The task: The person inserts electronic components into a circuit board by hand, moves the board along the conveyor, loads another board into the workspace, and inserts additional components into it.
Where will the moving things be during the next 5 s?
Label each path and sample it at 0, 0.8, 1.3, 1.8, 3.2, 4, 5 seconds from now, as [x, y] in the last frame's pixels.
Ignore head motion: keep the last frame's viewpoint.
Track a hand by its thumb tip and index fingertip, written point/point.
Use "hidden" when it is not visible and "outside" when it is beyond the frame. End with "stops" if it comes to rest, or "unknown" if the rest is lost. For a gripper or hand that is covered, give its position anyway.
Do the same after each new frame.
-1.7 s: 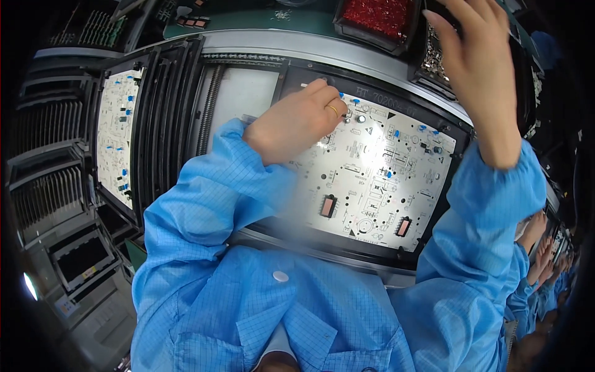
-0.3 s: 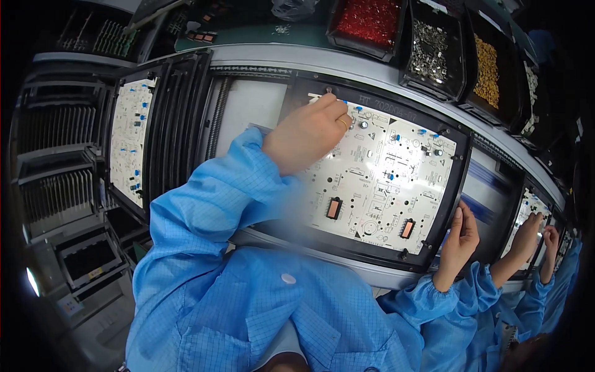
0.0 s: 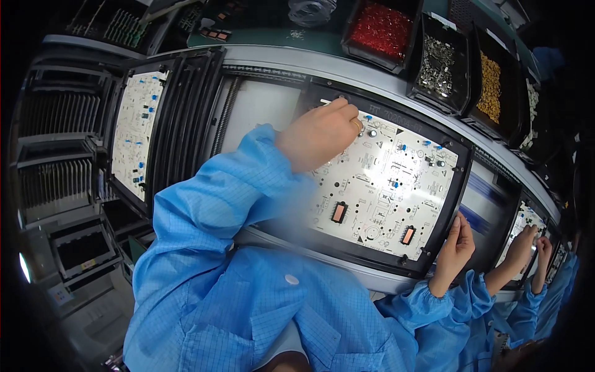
left hand: [345, 136]/[352, 128] [347, 137]/[357, 127] [324, 138]/[334, 126] [236, 147]/[242, 135] [275, 180]/[273, 164] [291, 202]/[290, 198] [294, 207]/[300, 204]
right hand: [457, 219]/[455, 211] [460, 219]/[459, 211] [454, 216]/[451, 209] [344, 56]/[343, 49] [281, 171]/[284, 179] [303, 200]/[292, 206] [310, 208]/[300, 212]

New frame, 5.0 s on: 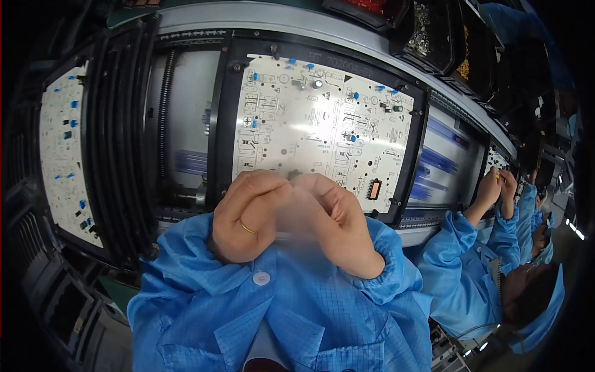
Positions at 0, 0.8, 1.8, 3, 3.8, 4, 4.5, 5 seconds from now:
left hand: [274, 192]/[286, 188] [262, 200]/[263, 185] [271, 201]/[269, 184] [267, 207]/[265, 174] [252, 199]/[259, 177] [252, 198]/[259, 178] [244, 195]/[256, 180] [252, 199]/[265, 184]
right hand: [299, 190]/[286, 196] [383, 140]/[384, 144] [350, 164]/[347, 158] [386, 143]/[386, 146] [385, 142]/[386, 147] [385, 144]/[388, 149] [391, 151]/[396, 144] [391, 164]/[390, 143]

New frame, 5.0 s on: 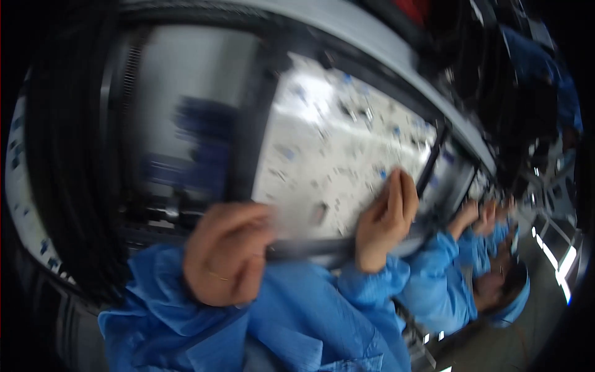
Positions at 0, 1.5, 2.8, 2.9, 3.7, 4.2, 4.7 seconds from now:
left hand: [255, 239]/[274, 228] [265, 232]/[283, 222] [289, 236]/[299, 235] [285, 233]/[298, 234] [273, 235]/[294, 234] [262, 234]/[293, 236] [276, 240]/[289, 211]
right hand: [392, 189]/[396, 168] outside [316, 240]/[301, 237] [315, 235]/[300, 235] [305, 241]/[294, 236] [300, 245]/[293, 240] [380, 181]/[371, 180]

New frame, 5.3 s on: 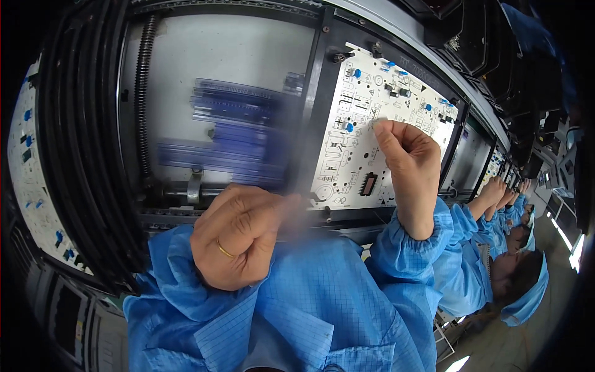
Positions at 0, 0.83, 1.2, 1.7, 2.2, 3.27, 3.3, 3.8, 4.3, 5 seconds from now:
white circuit board in black carrier: [389, 135] [389, 135] [389, 135] [389, 135] [379, 139] [367, 143] stops
left hand: [279, 212]/[294, 199] [279, 226]/[291, 212] [278, 218]/[291, 209] [290, 189]/[281, 143] [262, 179]/[252, 137] [313, 139]/[359, 133] [322, 144]/[370, 140] [400, 212]/[397, 209] [403, 207]/[401, 205] [391, 207]/[400, 224]
right hand: [378, 126]/[375, 127] [387, 128]/[383, 128] [387, 151]/[384, 128] [403, 155]/[402, 132] outside [402, 139]/[390, 136] [394, 157]/[383, 155] [396, 198]/[400, 193] [409, 196]/[403, 190] [430, 172]/[433, 172]

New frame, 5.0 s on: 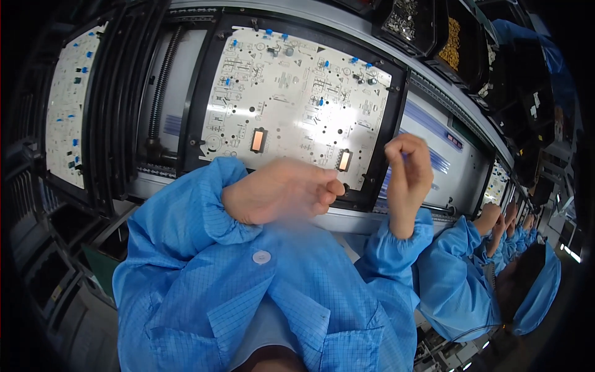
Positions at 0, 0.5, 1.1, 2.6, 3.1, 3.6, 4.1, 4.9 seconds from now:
white circuit board in black carrier: [293, 102] [293, 102] [293, 102] [293, 102] [293, 102] [293, 102] [419, 160] [462, 164]
white circuit board in black carrier: [71, 104] [71, 104] [71, 104] [71, 104] [71, 104] [71, 104] [71, 104] [146, 59]
tiny red component: hidden hidden [305, 167] [299, 156] [317, 115] hidden hidden hidden
left hand: [328, 174]/[340, 195] [315, 162]/[330, 183] [296, 141]/[333, 159] [295, 159]/[295, 162] [232, 137]/[241, 128] [259, 136]/[252, 108] [403, 106]/[393, 90] [71, 136]/[73, 139]
right hand: [384, 150]/[387, 150] [382, 136]/[384, 135] [384, 149]/[384, 142] [310, 149]/[303, 150] [324, 117]/[325, 114] [368, 118]/[365, 109] [432, 96]/[423, 75] [256, 175]/[235, 146]

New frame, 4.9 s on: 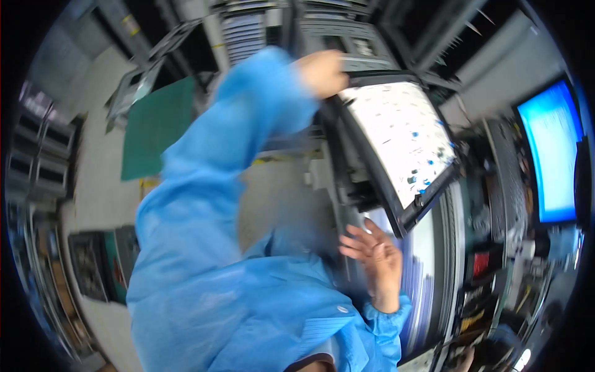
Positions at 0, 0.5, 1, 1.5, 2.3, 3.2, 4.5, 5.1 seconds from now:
white circuit board in black carrier: [400, 139] [388, 220] [385, 232] [383, 230] [371, 233] stops
small black and copper transformer: hidden hidden hidden hidden [427, 117] [406, 287] [369, 279] [370, 280]
small black and copper transformer: hidden hidden hidden hidden [423, 101] hidden [364, 191] [365, 203]
left hand: [345, 82]/[337, 81] [336, 150]/[343, 144] [384, 161]/[377, 153] [381, 163]/[380, 148] [420, 103]/[429, 98] [440, 116]/[440, 113] [359, 191]/[374, 194] [354, 205]/[370, 201]
right hand: [384, 240]/[370, 220] [393, 292]/[400, 275] [384, 296]/[392, 283] [393, 292]/[395, 284] [423, 123]/[434, 120] [402, 289]/[414, 278] [362, 288]/[374, 281] [361, 290]/[373, 283]

